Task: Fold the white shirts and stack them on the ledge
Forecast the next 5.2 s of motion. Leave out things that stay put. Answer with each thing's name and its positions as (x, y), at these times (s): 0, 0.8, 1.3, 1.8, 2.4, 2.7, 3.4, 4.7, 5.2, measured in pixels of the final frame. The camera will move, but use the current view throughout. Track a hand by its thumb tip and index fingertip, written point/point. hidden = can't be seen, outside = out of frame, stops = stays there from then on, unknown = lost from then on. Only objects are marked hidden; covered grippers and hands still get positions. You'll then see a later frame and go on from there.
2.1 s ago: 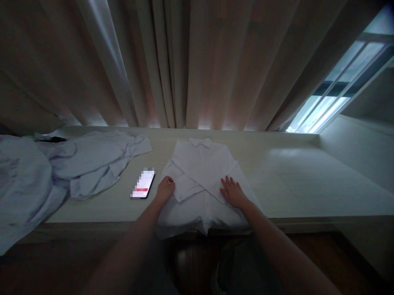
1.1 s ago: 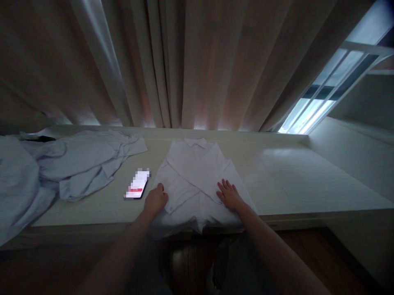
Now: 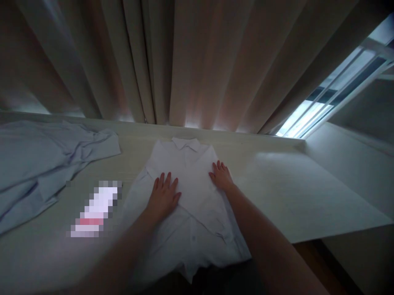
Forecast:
white collared shirt: (188, 197) (188, 196) (187, 196) (188, 204) (188, 212) (187, 215) (186, 222) (188, 174) (187, 174)
left hand: (180, 194)/(178, 181) (179, 190)/(175, 178) (174, 193)/(170, 179) (164, 233)/(162, 212) (161, 243)/(160, 221) (125, 247)/(125, 230) (110, 236)/(110, 234) (137, 158)/(141, 160) (146, 160)/(143, 158)
right hand: (211, 173)/(215, 164) (205, 162)/(210, 155) (201, 171)/(203, 161) (210, 229)/(208, 208) (210, 237)/(209, 216) (243, 225)/(241, 216) (250, 222)/(247, 215) unknown

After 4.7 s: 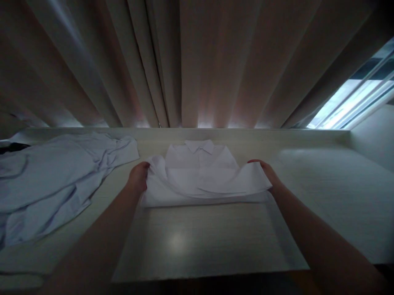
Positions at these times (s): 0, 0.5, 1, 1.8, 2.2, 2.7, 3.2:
white collared shirt: (203, 178) (202, 177) (201, 169) (200, 169) (202, 183) (204, 207) hidden
left hand: (153, 163)/(157, 164) (162, 163)/(159, 162) (160, 147)/(156, 148) (189, 187)/(183, 175) unknown

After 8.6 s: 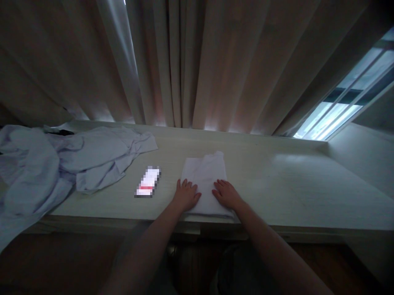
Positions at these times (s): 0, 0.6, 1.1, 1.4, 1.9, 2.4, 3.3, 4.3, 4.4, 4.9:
left hand: (200, 195)/(198, 187) (205, 179)/(204, 173) (196, 183)/(193, 173) (182, 190)/(190, 184) (174, 203)/(188, 194) (176, 205)/(186, 198) (181, 172)/(184, 175) (207, 187)/(205, 175) (207, 187)/(205, 176) unknown
right hand: (213, 192)/(214, 184) (212, 191)/(212, 180) (213, 193)/(212, 183) (229, 192)/(222, 185) (237, 208)/(224, 196) (237, 210)/(224, 199) (225, 179)/(223, 178) (213, 185)/(215, 174) stops

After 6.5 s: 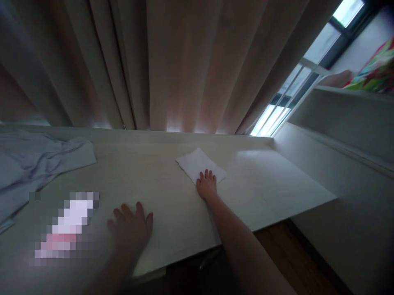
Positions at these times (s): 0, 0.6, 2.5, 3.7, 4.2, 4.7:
white collared shirt: (199, 166) (216, 152) (226, 160) stops
white long-sleeved shirt: hidden hidden hidden outside (149, 214) outside
left hand: (148, 216)/(137, 204) (151, 218)/(139, 204) outside (131, 162)/(139, 159) (150, 216)/(153, 194) (183, 231)/(174, 178)
right hand: (199, 180)/(202, 173) (213, 157)/(216, 156) unknown

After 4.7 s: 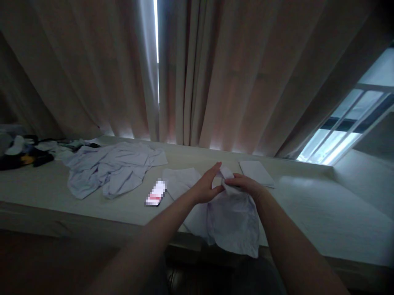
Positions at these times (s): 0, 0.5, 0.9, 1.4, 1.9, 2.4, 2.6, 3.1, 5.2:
white long-sleeved shirt: (219, 210) (217, 206) (215, 193) (223, 177) (222, 165) (232, 189) (230, 213) (230, 229) (208, 203)
left hand: (225, 189)/(222, 167) (211, 172)/(213, 173) (201, 161)/(201, 161) (188, 149)/(190, 147) unknown
right hand: (226, 182)/(222, 183) (240, 189)/(238, 188) (242, 181)/(243, 180) (260, 144)/(259, 145) (305, 100)/(299, 95) (339, 89)/(326, 93) (313, 134)/(311, 137) (344, 129)/(322, 140) (234, 166)/(230, 165)

